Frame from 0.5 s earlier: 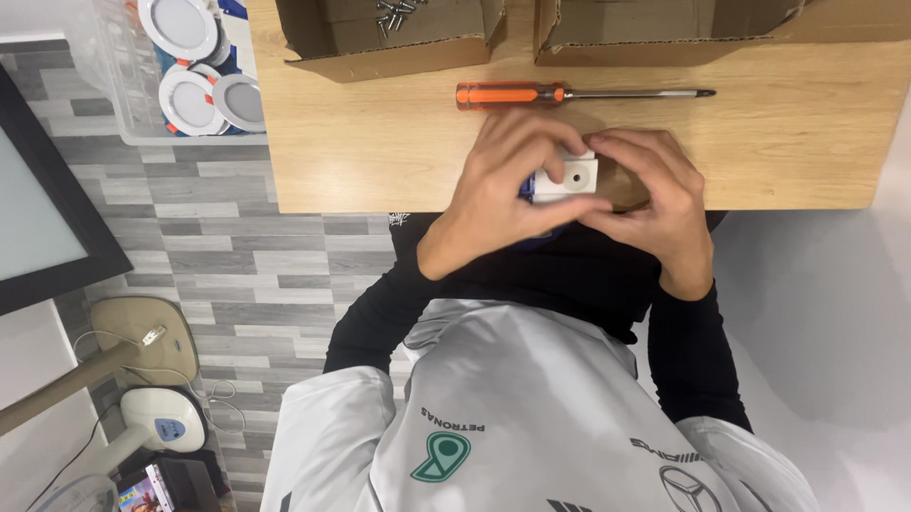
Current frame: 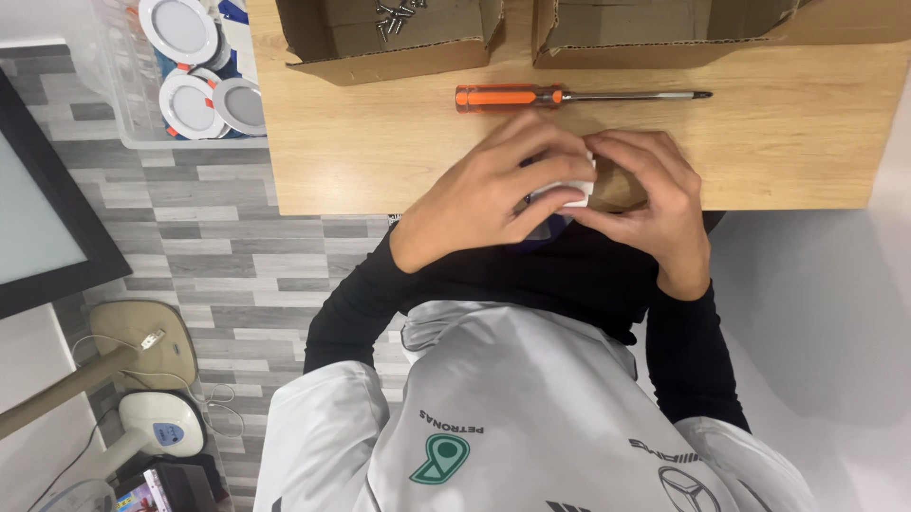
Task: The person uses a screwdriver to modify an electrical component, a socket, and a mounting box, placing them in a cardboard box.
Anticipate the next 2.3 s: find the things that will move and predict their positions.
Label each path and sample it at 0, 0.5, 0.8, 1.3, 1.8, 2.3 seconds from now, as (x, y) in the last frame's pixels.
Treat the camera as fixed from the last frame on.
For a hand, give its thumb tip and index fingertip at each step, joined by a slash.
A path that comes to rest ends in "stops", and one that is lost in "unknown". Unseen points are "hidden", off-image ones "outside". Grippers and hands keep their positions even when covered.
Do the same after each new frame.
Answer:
left hand: (584, 192)/(602, 176) (569, 187)/(613, 185) (605, 200)/(613, 160) (587, 195)/(592, 180) (569, 119)/(581, 135) (593, 52)/(598, 57)

